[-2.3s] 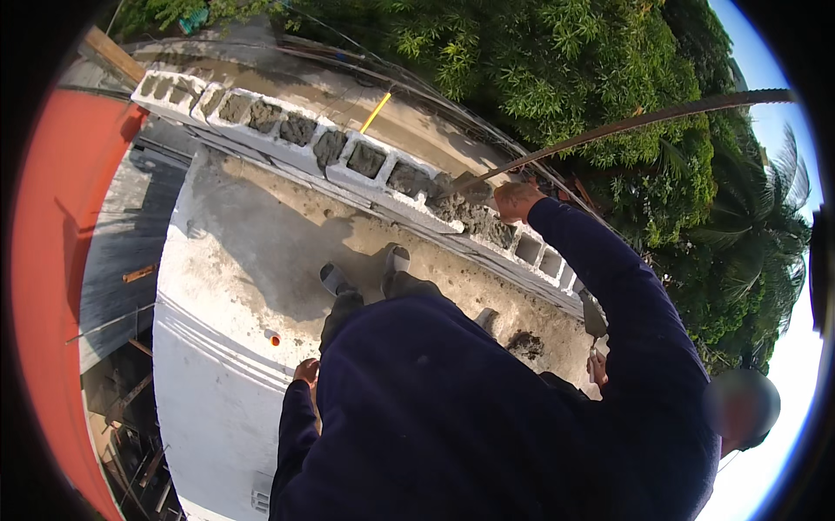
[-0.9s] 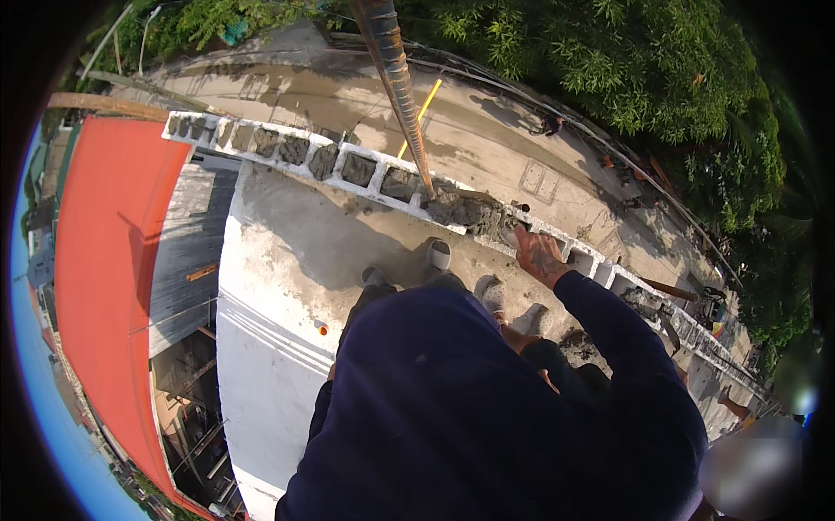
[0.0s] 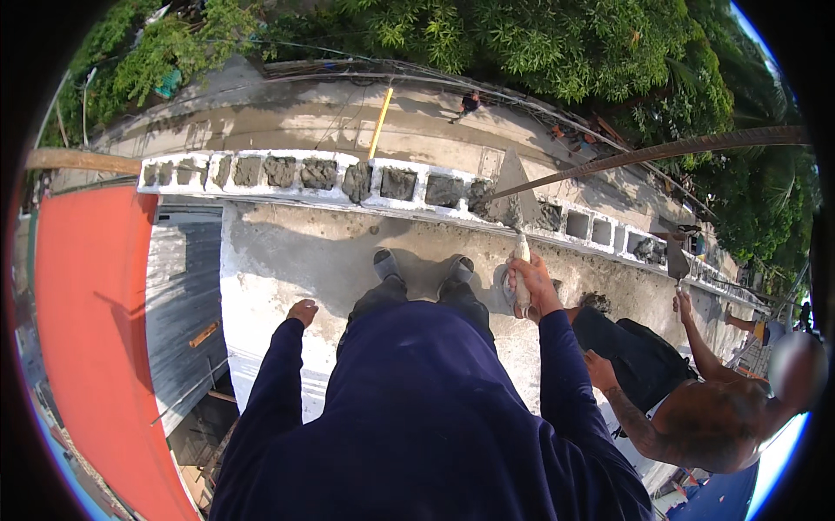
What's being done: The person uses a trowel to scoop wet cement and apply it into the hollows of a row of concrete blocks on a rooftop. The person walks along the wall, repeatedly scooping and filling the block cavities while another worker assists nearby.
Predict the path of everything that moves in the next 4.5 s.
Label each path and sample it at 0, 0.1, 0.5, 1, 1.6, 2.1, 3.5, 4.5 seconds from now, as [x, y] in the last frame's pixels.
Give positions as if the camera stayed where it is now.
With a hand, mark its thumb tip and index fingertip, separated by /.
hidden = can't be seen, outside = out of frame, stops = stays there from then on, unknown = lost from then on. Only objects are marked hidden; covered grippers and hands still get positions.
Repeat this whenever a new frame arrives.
metal trowel with a pale handle: [518, 198] [531, 203] [543, 205] [516, 160] [526, 184] [533, 204] [517, 243] [559, 261]
left hand: [315, 307]/[312, 306] [314, 306]/[311, 300] [330, 285]/[329, 282] [354, 323]/[351, 315] [408, 379]/[403, 373] [391, 322]/[385, 312] [324, 260]/[321, 256] [383, 266]/[380, 259]
right hand: [512, 258]/[513, 256] [516, 257]/[518, 255] [536, 261]/[544, 257] [558, 185]/[554, 172] [575, 187]/[568, 185] [550, 247]/[544, 245] [527, 286]/[526, 289] [570, 299]/[565, 300]

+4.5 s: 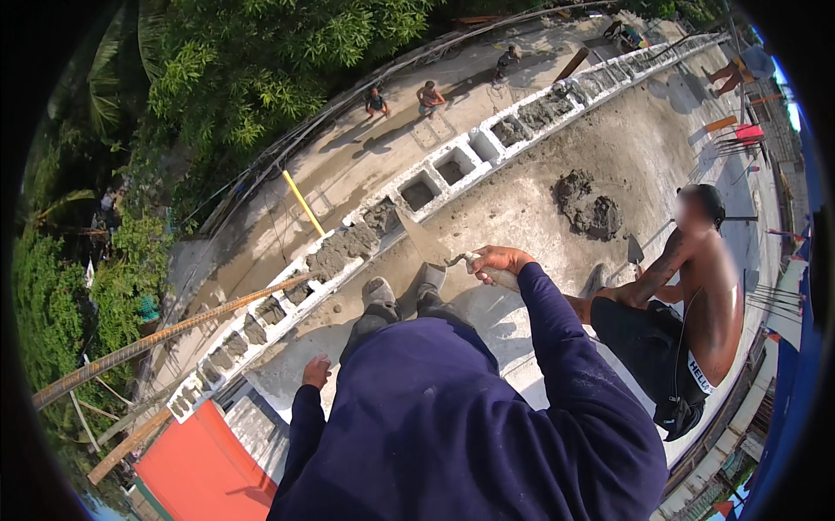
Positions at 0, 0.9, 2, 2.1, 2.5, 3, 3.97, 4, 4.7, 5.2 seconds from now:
metal trowel with a pale handle: [431, 247] [395, 234] [501, 308] [505, 309] [504, 296] [511, 271] [527, 218] [530, 213] [504, 181] [529, 172]
left hand: [328, 361]/[327, 354] [303, 333]/[305, 327] [401, 320]/[400, 311] [412, 324]/[411, 316] [395, 322]/[392, 318] [402, 272]/[398, 268] [436, 291]/[431, 286] [437, 295]/[432, 290] [387, 271]/[382, 269] [396, 289]/[395, 288]
right hand: [472, 270]/[472, 272] [418, 289]/[420, 282] [501, 351]/[509, 343] [507, 352]/[514, 344] [507, 340]/[513, 330] [508, 316]/[516, 307] [516, 249]/[518, 248] [514, 244]/[515, 243] [479, 221]/[494, 215] [507, 211]/[519, 209]

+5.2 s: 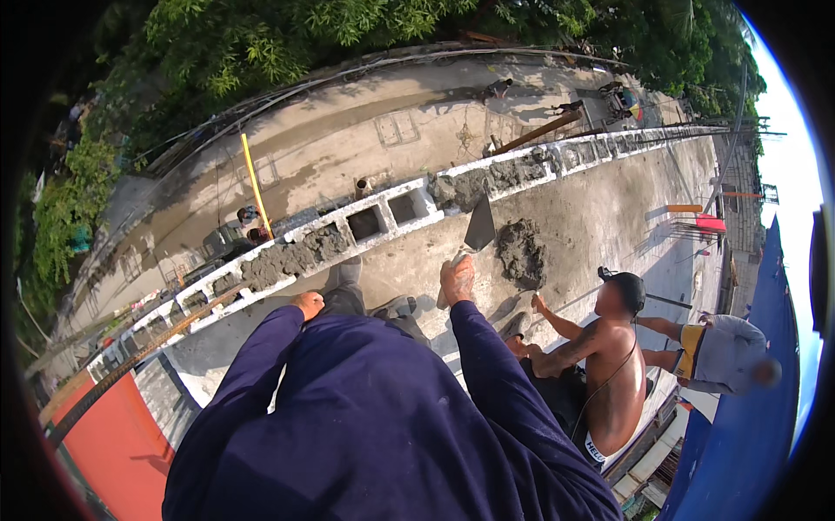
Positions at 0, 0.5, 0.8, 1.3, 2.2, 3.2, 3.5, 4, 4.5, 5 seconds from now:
metal trowel with a pale handle: [480, 229] [460, 233] [484, 225] [452, 203] [418, 299] [412, 257] [415, 252] [416, 221] [392, 248] [398, 245]
left hand: [322, 304]/[321, 301] [318, 298]/[316, 293] [317, 308]/[316, 303] [301, 348]/[297, 342] [257, 343]/[257, 337] [254, 359]/[253, 352] [254, 356]/[252, 347] [280, 347]/[278, 340] [277, 346]/[276, 338] [239, 338]/[242, 334]
right hand: [447, 261]/[459, 261] [458, 283]/[463, 275] [478, 279]/[488, 267] [473, 251]/[473, 233] [402, 344]/[416, 334] [374, 286]/[390, 283] [409, 306]/[422, 291] [423, 272]/[428, 262] [392, 301]/[399, 292] [386, 301]/[397, 295]

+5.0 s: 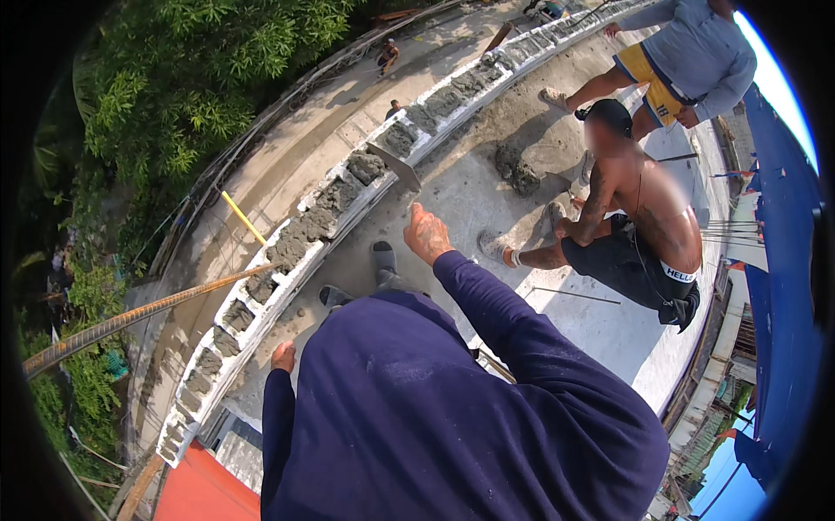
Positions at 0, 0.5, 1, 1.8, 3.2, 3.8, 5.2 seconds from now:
metal trowel with a pale handle: [402, 171] [396, 179] [410, 183] [444, 248] [413, 158] [407, 161] [384, 187]
left hand: [291, 345]/[293, 342] [294, 336]/[293, 332] [296, 348]/[295, 342] [290, 302]/[289, 296] [313, 328]/[312, 326] [329, 338]/[327, 335] [327, 339]/[325, 336]
right hand: [414, 227]/[422, 218] [418, 223]/[421, 217] [429, 230]/[433, 220] [450, 298]/[458, 283] [423, 210]/[428, 197] [431, 198]/[431, 192] [402, 237]/[407, 219]

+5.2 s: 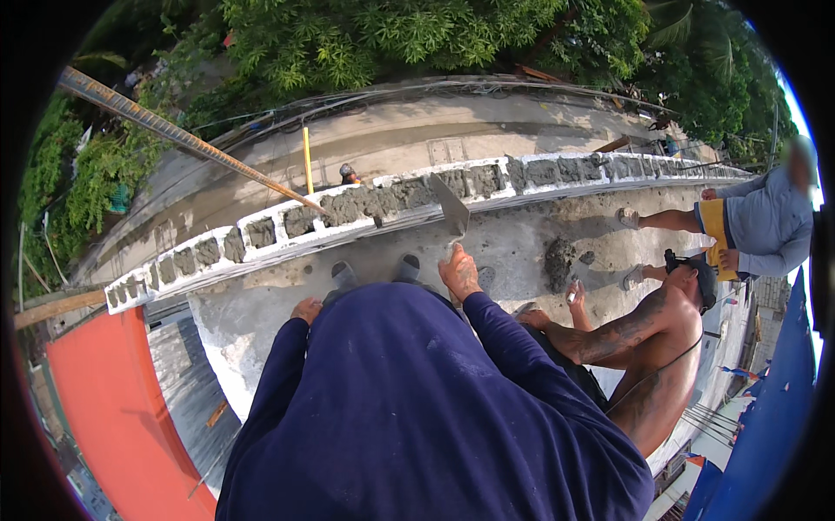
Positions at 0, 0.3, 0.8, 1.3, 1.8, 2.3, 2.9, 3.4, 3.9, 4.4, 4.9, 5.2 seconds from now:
metal trowel with a pale handle: [454, 211] [440, 214] [433, 223] [446, 225] [448, 234] [427, 304] [413, 354] [391, 421] [407, 419] [416, 426] [401, 437] [398, 424]
left hand: [320, 304]/[319, 301] [312, 304]/[313, 303] [287, 294]/[291, 293] [283, 301]/[283, 301] [318, 330]/[321, 330] [304, 345]/[303, 343] [267, 336]/[270, 330] [254, 326]/[254, 322] [303, 327]/[305, 318] [326, 338]/[328, 330] [346, 336]/[351, 327] [312, 308]/[316, 302]
right hand: [443, 261]/[456, 249] [434, 263]/[446, 251] [415, 267]/[428, 260] [434, 272]/[450, 257] [446, 287]/[459, 269] [423, 347]/[435, 330] [396, 385]/[409, 381] [367, 435]/[372, 437] [380, 430]/[384, 433] [394, 436]/[399, 439] [383, 444]/[380, 445] [373, 435]/[372, 437]

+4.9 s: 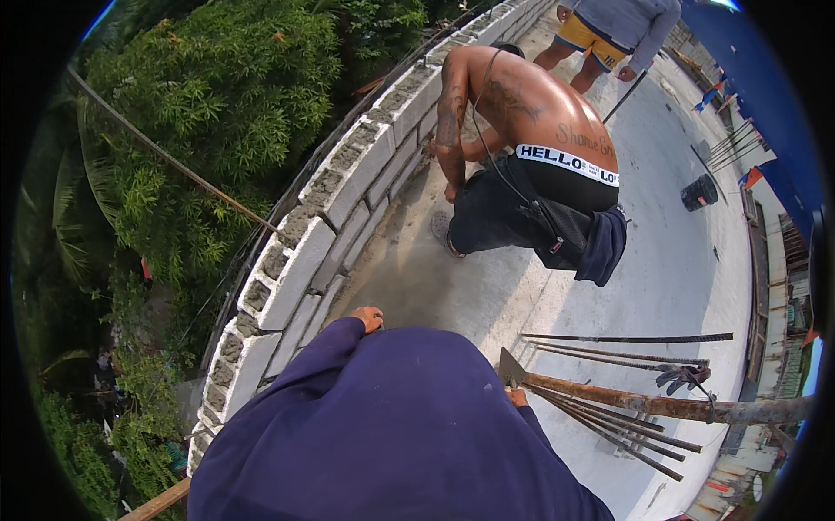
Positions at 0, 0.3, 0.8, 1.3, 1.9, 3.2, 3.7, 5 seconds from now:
metal trowel with a pale handle: [510, 370] [501, 367] [510, 370] [501, 370] hidden [515, 355] [534, 348] [488, 453]
left hand: [380, 321]/[380, 315] [343, 331]/[344, 327] [352, 327]/[356, 325] [336, 344]/[337, 344] [355, 328]/[359, 327] [340, 336]/[340, 334] [395, 320]/[399, 315] [546, 313]/[553, 303]
right hand: [503, 390]/[502, 395] [492, 397]/[494, 401] [504, 410]/[505, 411] [496, 406]/[498, 407] unknown

